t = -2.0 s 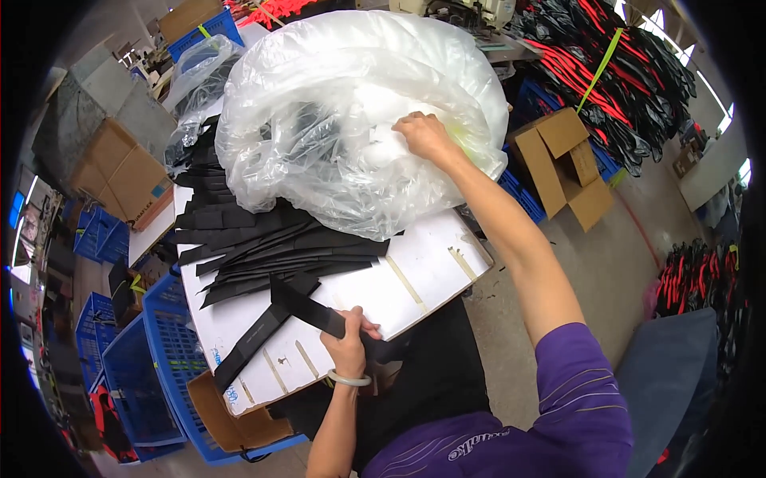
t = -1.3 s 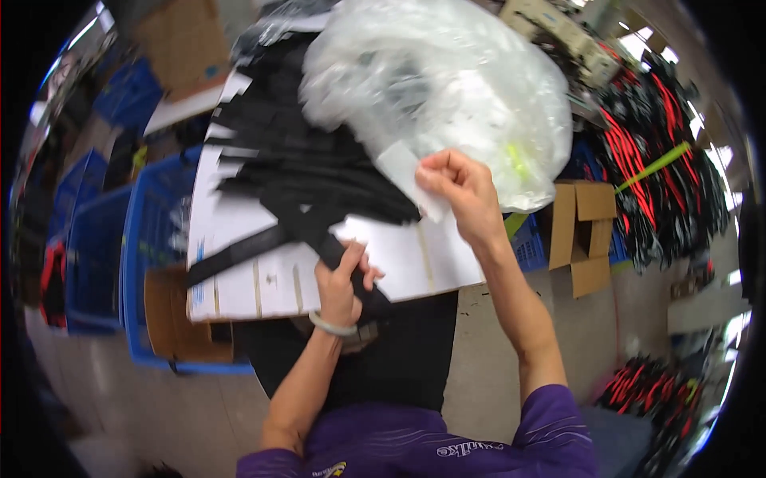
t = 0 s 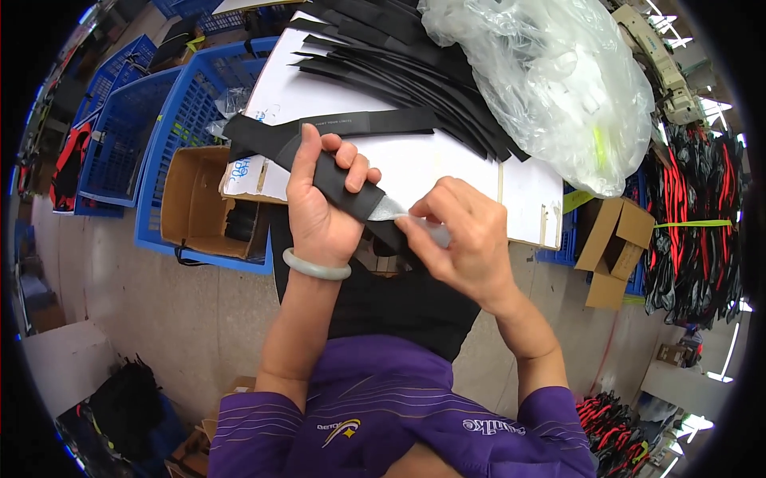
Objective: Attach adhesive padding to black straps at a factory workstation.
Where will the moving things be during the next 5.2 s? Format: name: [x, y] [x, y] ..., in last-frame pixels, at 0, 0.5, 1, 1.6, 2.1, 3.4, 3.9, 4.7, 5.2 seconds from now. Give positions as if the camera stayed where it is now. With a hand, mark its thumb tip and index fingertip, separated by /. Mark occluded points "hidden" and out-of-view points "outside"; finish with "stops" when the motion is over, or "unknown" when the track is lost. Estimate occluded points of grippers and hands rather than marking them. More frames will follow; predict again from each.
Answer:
black fabric strap: [337, 185] [334, 185] [347, 197] [344, 201] [370, 212] [464, 201] [464, 204] [456, 206] [455, 208]
left hand: [303, 125]/[329, 146] [291, 127]/[319, 156] [309, 136]/[334, 172] [301, 135]/[330, 170] [435, 215]/[415, 225] [436, 244]/[467, 207] [453, 240]/[484, 211] [462, 239]/[484, 211] [460, 238]/[486, 211]
right hand: [407, 224]/[428, 221] [416, 244]/[433, 231] [381, 233]/[392, 225] [373, 261]/[376, 228] [405, 260]/[416, 260] [488, 237]/[497, 219] [489, 239]/[499, 223] stops

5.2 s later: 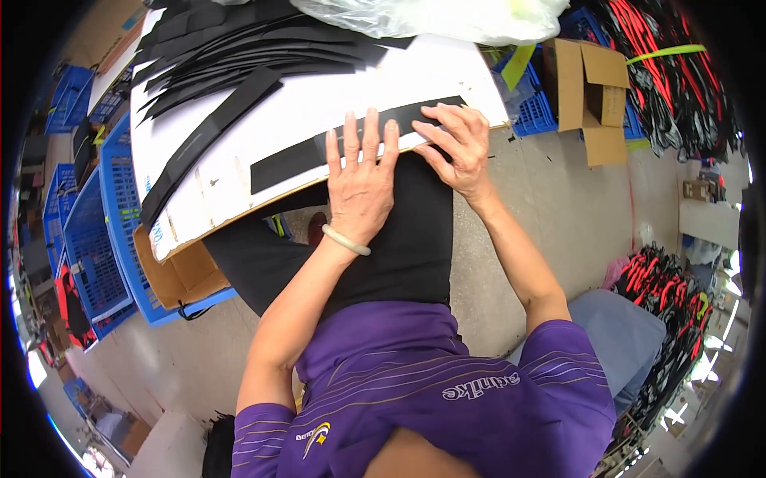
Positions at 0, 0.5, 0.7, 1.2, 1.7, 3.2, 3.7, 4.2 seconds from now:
black fabric strap: [357, 141] [358, 138] [356, 135] [363, 139] [370, 135] [367, 134] [371, 135] [274, 147]
left hand: [384, 166]/[391, 125] [380, 163]/[392, 124] [389, 161]/[392, 126] [403, 163]/[402, 123] [403, 162]/[405, 125] [403, 164]/[408, 124] [379, 173]/[393, 127] [275, 167]/[282, 125]
right hand: [420, 148]/[420, 127] [421, 147]/[422, 126] [411, 138]/[413, 118] [297, 166]/[303, 151] [293, 166]/[300, 146] [286, 165]/[292, 150] [429, 146]/[427, 128] [482, 128]/[479, 118]

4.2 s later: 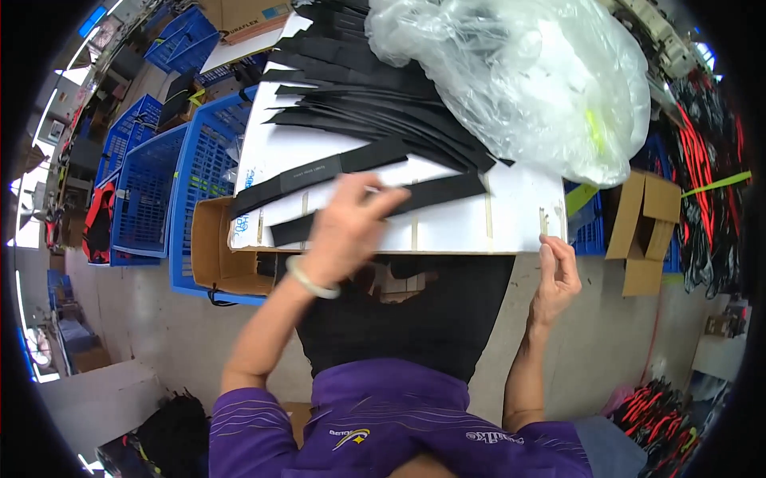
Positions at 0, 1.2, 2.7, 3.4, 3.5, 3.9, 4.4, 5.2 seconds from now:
black fabric strap: [378, 206] [293, 180] stops
black fabric strap: hidden [348, 137] [423, 185] [400, 193] [389, 196] [389, 194] [398, 176] [363, 196]
left hand: [378, 225]/[401, 196] [341, 128]/[362, 122] [382, 133]/[409, 141] [387, 143]/[400, 177] [372, 148]/[388, 181] [393, 159]/[398, 179] [418, 151]/[425, 144] [401, 180]/[400, 177]
right hand: [546, 250]/[547, 241] [407, 157]/[408, 154] [436, 220]/[463, 197] [553, 92]/[557, 88] [541, 105]/[542, 99] [506, 86]/[512, 82] [490, 121]/[494, 119] [404, 204]/[417, 198]

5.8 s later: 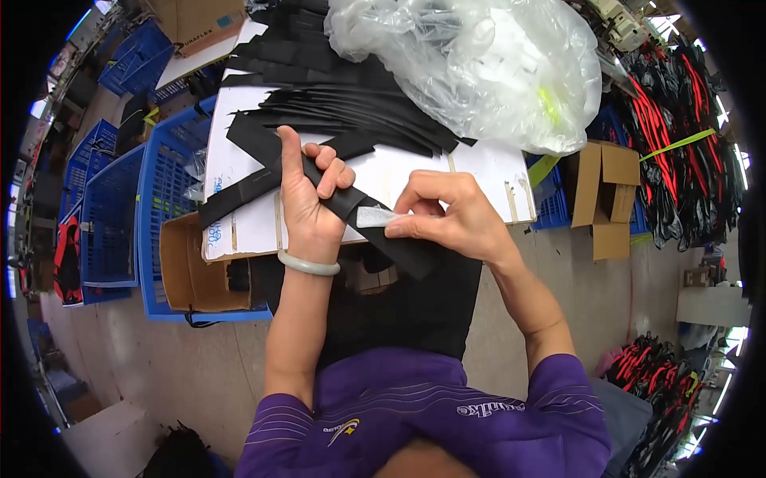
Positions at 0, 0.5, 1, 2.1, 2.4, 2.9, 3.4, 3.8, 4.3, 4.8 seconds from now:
white padding strip: [385, 219] [388, 210] [409, 199] [398, 205] [397, 178] [393, 189] [402, 223] [392, 221] [371, 224] [362, 215]
left hand: [276, 131]/[307, 153] [272, 147]/[313, 160] [279, 145]/[316, 163] [260, 142]/[297, 160] [372, 181]/[349, 164] [381, 185]/[352, 171] [282, 142]/[309, 163] [284, 150]/[321, 163] [275, 151]/[313, 165] [280, 155]/[319, 165]
right hand: [392, 233]/[407, 218] [379, 216]/[403, 205] [391, 211]/[414, 194] [395, 209]/[413, 196] [389, 186]/[413, 184] [394, 197]/[404, 196] [391, 239]/[406, 226] [385, 223]/[402, 218] [382, 231]/[395, 225] [377, 219]/[384, 212]

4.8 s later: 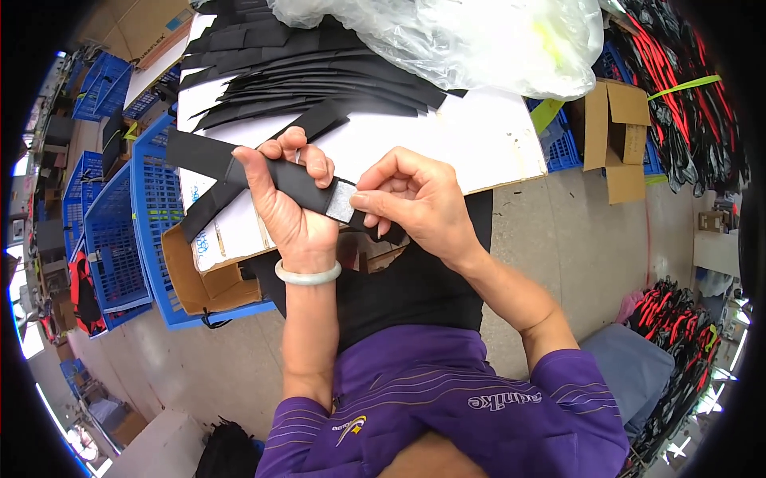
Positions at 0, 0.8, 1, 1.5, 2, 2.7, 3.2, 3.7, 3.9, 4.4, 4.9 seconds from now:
black fabric strap: [293, 182] [297, 184] [297, 181] [318, 206] [387, 129] [428, 173] [423, 175] [421, 178] [423, 176] [425, 179] [431, 176]
left hand: [231, 157]/[277, 156] [233, 150]/[284, 156] [236, 146]/[285, 151] [378, 197]/[354, 196] [379, 182]/[380, 170] [423, 208]/[437, 168] [429, 212]/[445, 170] [432, 204]/[452, 169] [424, 206]/[446, 169] stops
right hand: [357, 202]/[364, 192] [352, 230]/[340, 203] [353, 226]/[344, 199] [385, 247]/[383, 225] [445, 158]/[449, 149] [471, 194]/[472, 173] [470, 193]/[469, 173] [490, 168]/[492, 149] [488, 161]/[495, 140] [493, 160]/[501, 145] [494, 159]/[504, 149]

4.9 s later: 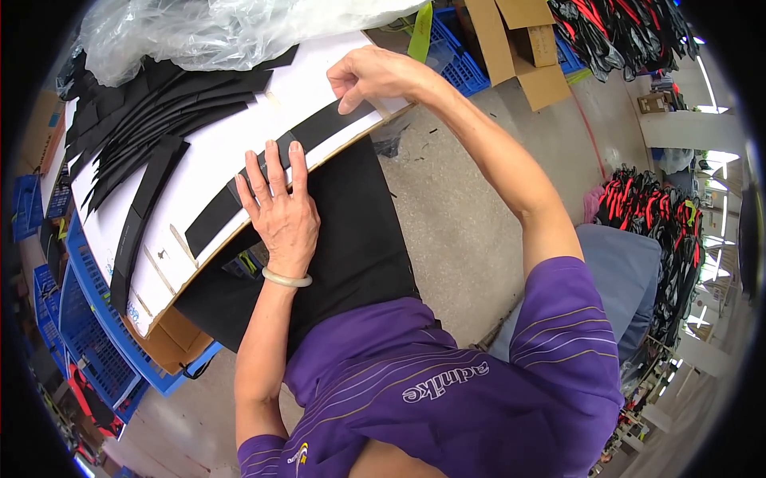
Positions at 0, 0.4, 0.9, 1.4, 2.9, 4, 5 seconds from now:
black fabric strap: [270, 165] [280, 161] [270, 161] [196, 216] [136, 232] stops
black fabric strap: hidden hidden hidden hidden [153, 181] [179, 193] [134, 227]
left hand: [293, 193]/[296, 145] [308, 182]/[310, 144] [298, 181]/[298, 143] [202, 235]/[189, 208] [120, 189]/[147, 167] [142, 164]/[165, 167] [140, 193]/[143, 160]
right hand: [347, 112]/[356, 96] [363, 102]/[376, 89] [355, 96]/[366, 85] [407, 38]/[411, 63] [209, 168]/[200, 156] outside [159, 208]/[153, 182]

